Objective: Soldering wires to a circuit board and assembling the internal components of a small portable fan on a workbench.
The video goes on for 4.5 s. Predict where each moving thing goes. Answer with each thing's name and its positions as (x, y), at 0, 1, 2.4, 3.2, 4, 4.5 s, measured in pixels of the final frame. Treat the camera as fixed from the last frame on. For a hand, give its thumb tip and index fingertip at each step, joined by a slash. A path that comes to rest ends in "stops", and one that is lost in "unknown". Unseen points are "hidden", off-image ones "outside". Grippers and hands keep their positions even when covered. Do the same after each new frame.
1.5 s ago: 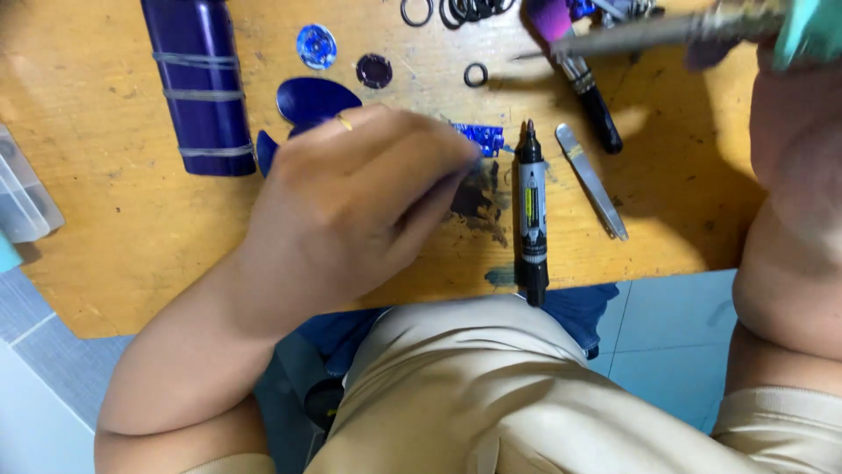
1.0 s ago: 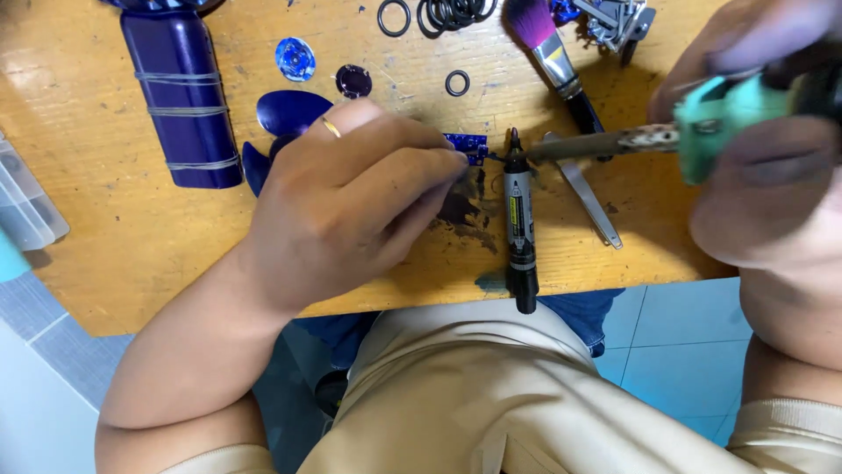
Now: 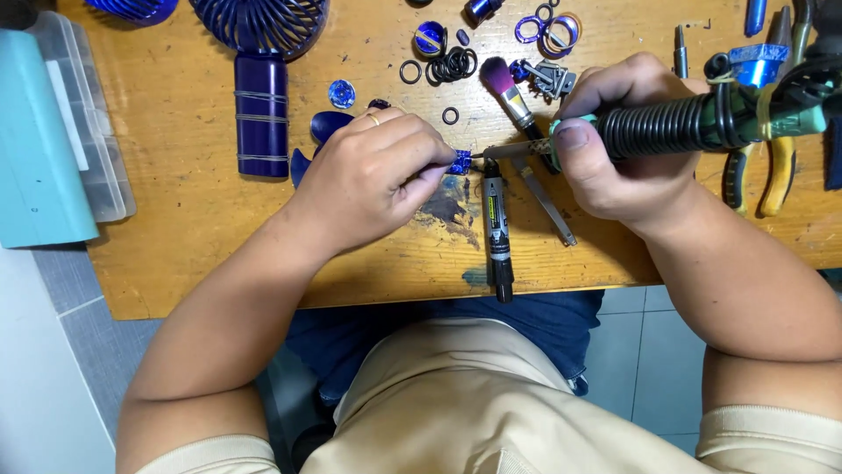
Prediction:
soldering iron with green collar and wrapped cord: (572, 140) (569, 140) (657, 109) (597, 147) (605, 133) (605, 133)
black and grey marker pen: (496, 226) (496, 226) (496, 226) (496, 226) (425, 187) (440, 182)
left hand: (447, 162)/(445, 164) (448, 161)/(448, 162) (378, 105)/(391, 108) (430, 322)/(438, 320) (440, 253)/(453, 243) (465, 267)/(482, 261)
right hand: (560, 124)/(578, 117) (553, 125)/(572, 114) (622, 116)/(625, 108) (533, 207)/(557, 158) (465, 292)/(488, 261) (467, 301)/(476, 303)

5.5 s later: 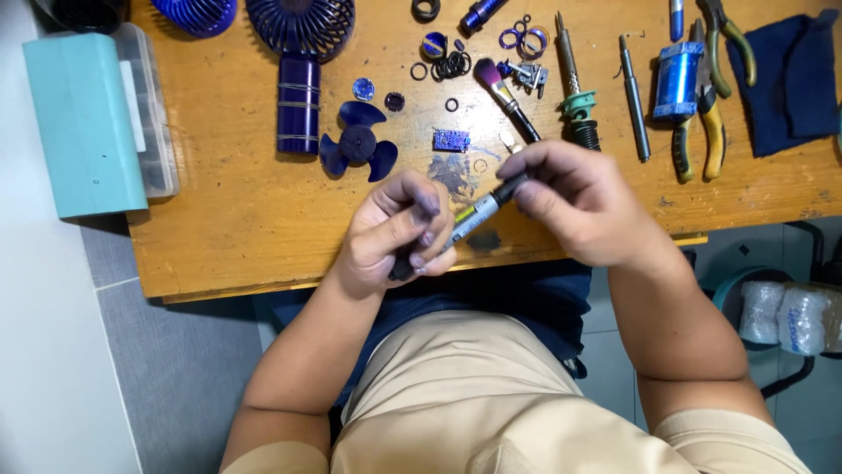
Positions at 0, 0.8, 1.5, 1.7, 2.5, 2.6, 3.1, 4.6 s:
black and grey marker pen: (467, 221) (508, 237) (608, 61) (583, 69) stops
small blue circuit board: (450, 140) (450, 140) (450, 140) (450, 140) (450, 140) (450, 140) (449, 137) (466, 147)
blue metallic hexagonal holder: (676, 82) (676, 82) (676, 82) (675, 65) (445, 202) (438, 189) (441, 186) (450, 161)
left hand: (429, 216)/(432, 210) (481, 236)/(498, 232) (401, 155)/(407, 145) (392, 161)/(398, 152) (396, 207)/(403, 198) (408, 227)/(416, 219) (433, 225)/(436, 209) (451, 185)/(443, 160)
right hand: (518, 185)/(505, 171) (501, 250)/(514, 224) (637, 93)/(645, 58) (678, 74)/(712, 27) (455, 221)/(452, 176) (448, 213)/(444, 165) (459, 160)/(444, 84) (475, 171)/(463, 104)

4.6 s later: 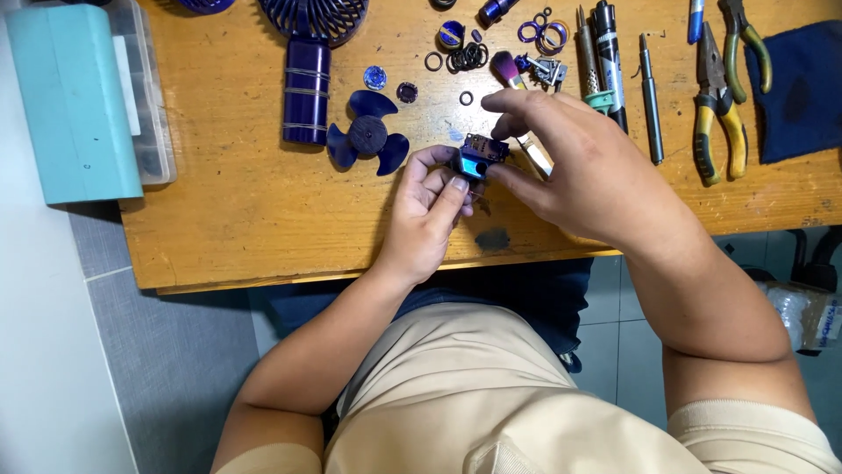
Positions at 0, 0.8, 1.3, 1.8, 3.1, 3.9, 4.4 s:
left hand: (464, 185)/(457, 158) (463, 185)/(457, 156) (466, 185)/(457, 143) (472, 186)/(463, 133) stops
right hand: (494, 173)/(488, 104) (490, 163)/(490, 104) (514, 154)/(512, 98) (498, 161)/(501, 107) (484, 166)/(482, 125) (483, 167)/(475, 125) (488, 166)/(490, 114)

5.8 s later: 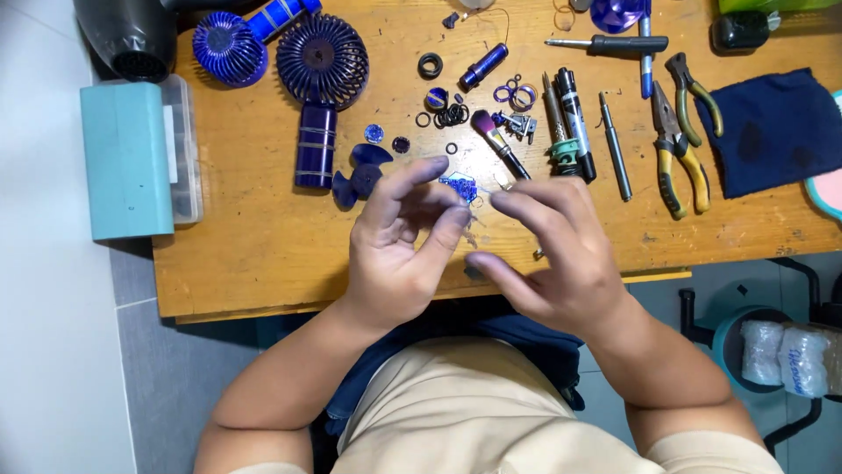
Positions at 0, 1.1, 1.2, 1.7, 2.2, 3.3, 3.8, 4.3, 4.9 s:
soldering iron with green collar and wrapped cord: (564, 153) (568, 148) (569, 150) (665, 126) (743, 76) (637, 23) (595, 93) (573, 134) (629, 165)
short red wire: (470, 219) (430, 157) (426, 151) (456, 207) (477, 246) hidden (450, 148) stops
left hand: (461, 210)/(438, 157) (410, 180)/(414, 185) (407, 159)/(411, 163) (460, 274)/(464, 272) (465, 248)/(468, 246) (432, 130)/(435, 135) (438, 147)/(434, 150) stops
right hand: (476, 251)/(498, 197) (561, 199)/(598, 155) (564, 203)/(595, 162) (690, 209)/(649, 184) (715, 158)/(739, 118) (695, 7)/outside (582, 90)/(600, 60) (553, 130)/(598, 110) (630, 161)/(617, 166)

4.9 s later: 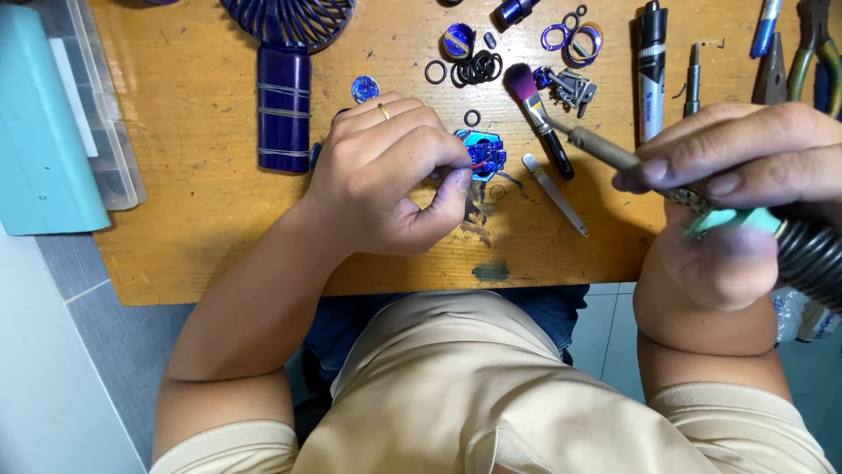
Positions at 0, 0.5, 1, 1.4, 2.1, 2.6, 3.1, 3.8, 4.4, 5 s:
soldering iron with green collar and wrapped cord: (730, 221) (632, 251) (608, 252) (603, 252) (601, 251) (596, 251) stops
right hand: (747, 246)/(708, 209) (621, 271)/(617, 243) (603, 290)/(596, 252) (591, 287)/(589, 253) (589, 284)/(588, 250) (582, 287)/(584, 249) stops

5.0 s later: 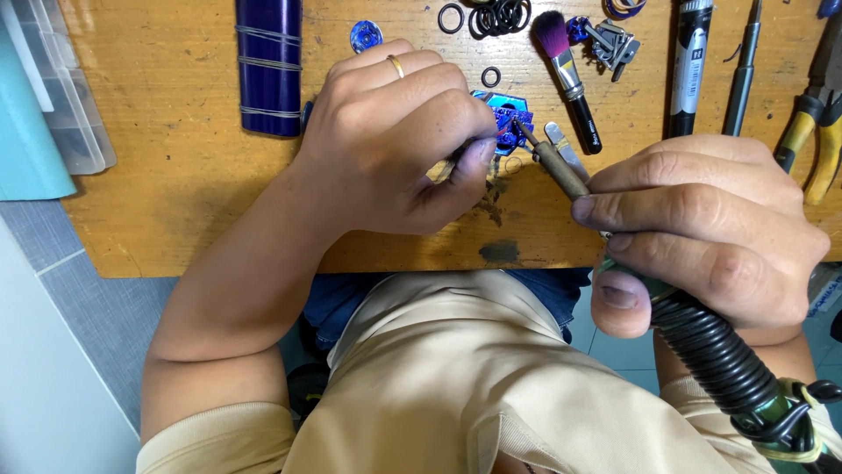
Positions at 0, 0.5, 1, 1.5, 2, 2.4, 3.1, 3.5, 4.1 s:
soldering iron with green collar and wrapped cord: (625, 255) (648, 259) (665, 246) (705, 275) (636, 203) (582, 181) (568, 186) stops
short red wire: (503, 133) (503, 133) (481, 153) (453, 179) (461, 240) (469, 222) (496, 203) (497, 198) (503, 202)
left hand: (486, 130)/(475, 137) (487, 128)/(479, 138) (486, 157)/(480, 166) (424, 168)/(427, 157) (434, 251)/(437, 226) (433, 229)/(435, 215) (459, 213)/(468, 189) (465, 204)/(473, 182) (470, 211)/(478, 188)
right hand: (607, 290)/(613, 246) (632, 311)/(640, 243) (655, 265)/(651, 217) (652, 243)/(671, 235) (530, 201)/(589, 173) (499, 175)/(541, 152) (509, 180)/(524, 152) (514, 174)/(520, 157) (514, 168)/(523, 158)

